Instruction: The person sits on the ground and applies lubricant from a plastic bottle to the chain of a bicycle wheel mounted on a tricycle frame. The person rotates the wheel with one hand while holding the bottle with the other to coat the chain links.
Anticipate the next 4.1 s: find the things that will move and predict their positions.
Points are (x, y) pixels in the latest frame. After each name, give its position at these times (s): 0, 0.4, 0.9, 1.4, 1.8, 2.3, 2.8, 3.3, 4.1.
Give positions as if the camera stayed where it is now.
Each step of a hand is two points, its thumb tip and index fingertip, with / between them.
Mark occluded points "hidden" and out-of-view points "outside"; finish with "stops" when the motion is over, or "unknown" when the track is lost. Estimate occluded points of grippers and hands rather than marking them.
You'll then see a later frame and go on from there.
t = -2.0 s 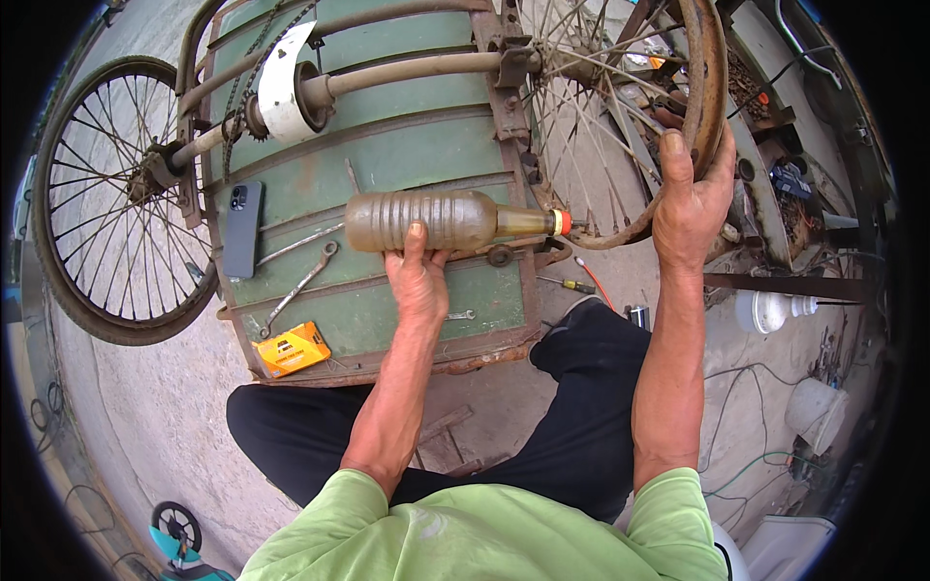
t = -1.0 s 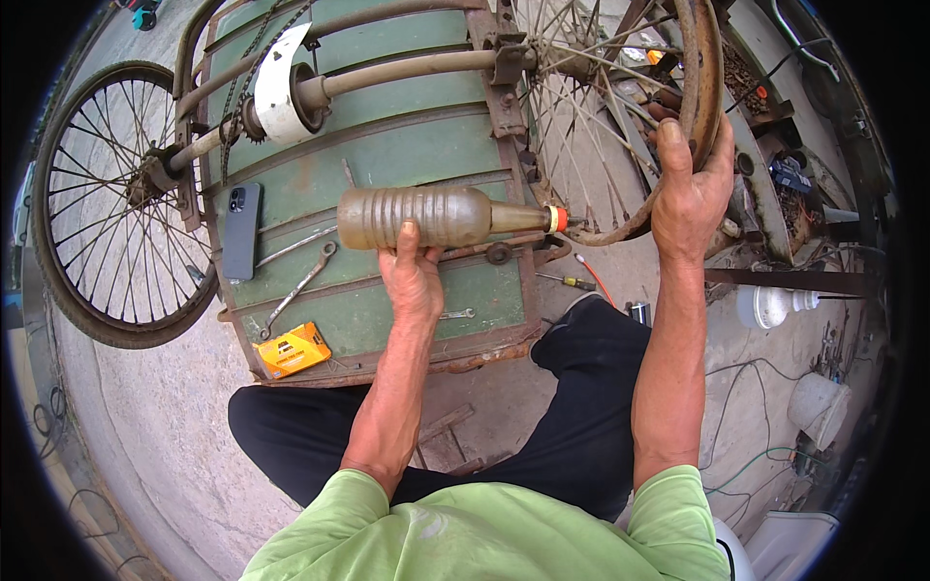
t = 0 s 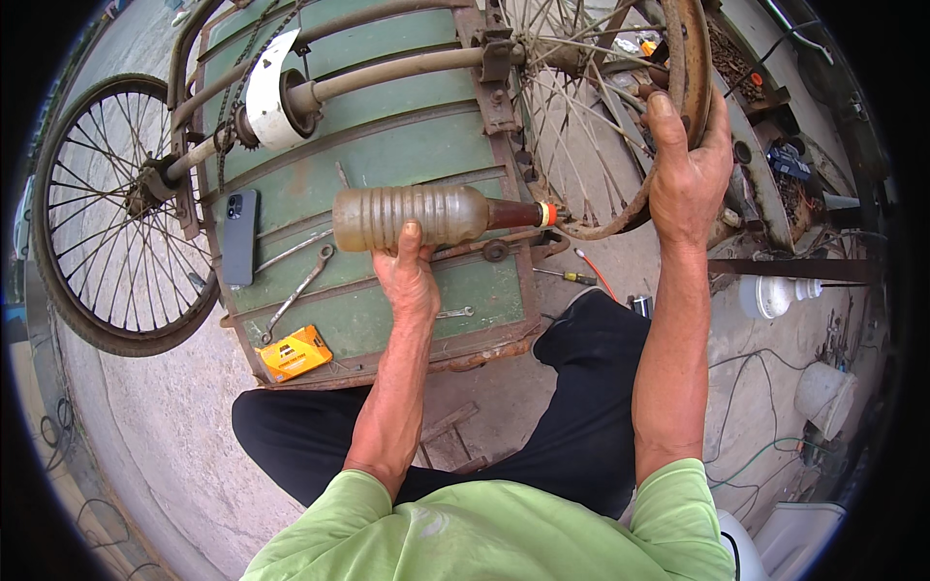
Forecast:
right hand: (651, 97)/(684, 73) (679, 98)/(697, 61) (697, 109)/(681, 105) (704, 97)/(679, 80) (703, 98)/(680, 82) (703, 100)/(682, 84) (703, 102)/(681, 82) (702, 106)/(678, 83) (698, 93)/(677, 77)

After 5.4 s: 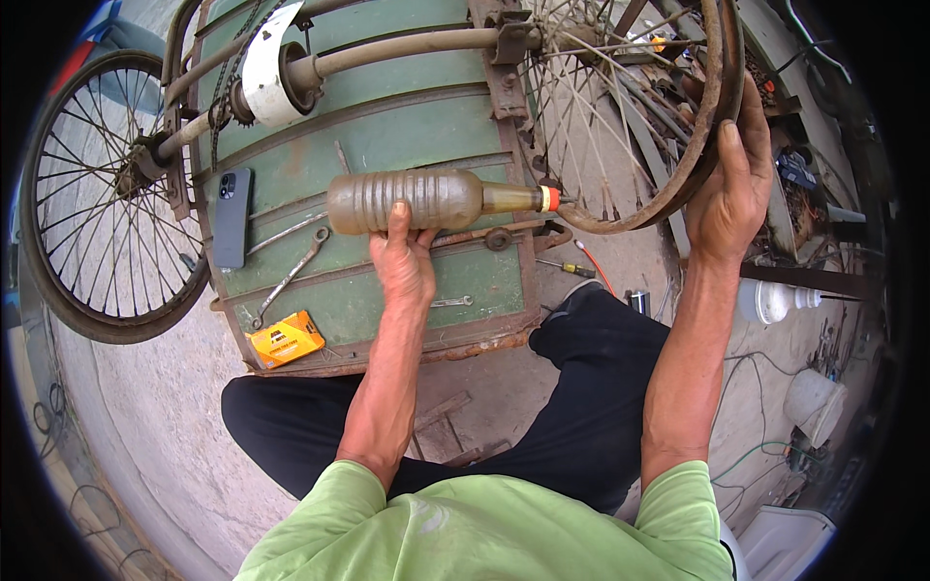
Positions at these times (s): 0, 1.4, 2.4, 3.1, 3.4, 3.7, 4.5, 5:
ribbed plastic oil bottle with orange cap: (427, 200) (434, 193) (375, 212) (336, 229) (325, 226) (324, 208) (280, 239) (281, 207)
rusty spoked wheel without tire: (629, 73) (630, 74) (625, 65) (603, 38) (599, 40) (606, 45) (594, 48) (594, 48)
left hand: (396, 205)/(395, 193) (405, 198)/(398, 185) (314, 235)/(348, 217) (308, 247)/(345, 218) (311, 248)/(345, 212) (310, 237)/(346, 201) (283, 242)/(348, 219) (272, 209)/(328, 191)
right hand: (726, 122)/(735, 75) (722, 113)/(737, 64) (717, 113)/(733, 66) (699, 108)/(716, 71) (680, 126)/(682, 96) (656, 174)/(664, 145) (571, 307)/(572, 277) (521, 362)/(518, 330)

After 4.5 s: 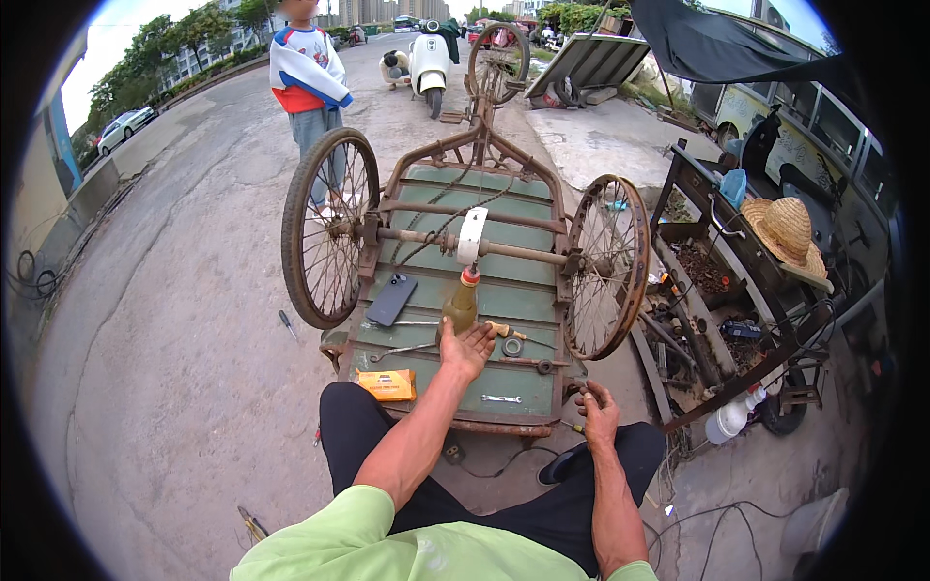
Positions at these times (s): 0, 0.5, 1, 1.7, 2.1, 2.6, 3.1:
ribbed plastic oil bottle with orange cap: (462, 305) (463, 294) (431, 275) (422, 294) stops
left hand: (445, 316)/(480, 324) (449, 297)/(471, 308) (443, 286)/(451, 299) (479, 411)/(477, 415) (487, 420)/(485, 423) (477, 424)/(474, 427) (487, 433)/(487, 439)
right hand: (587, 394)/(589, 382) (558, 411)/(557, 400) (553, 415)/(552, 403) (510, 424)/(510, 416) (521, 433)/(518, 424) (483, 456)/(482, 450) (478, 476)/(483, 477)

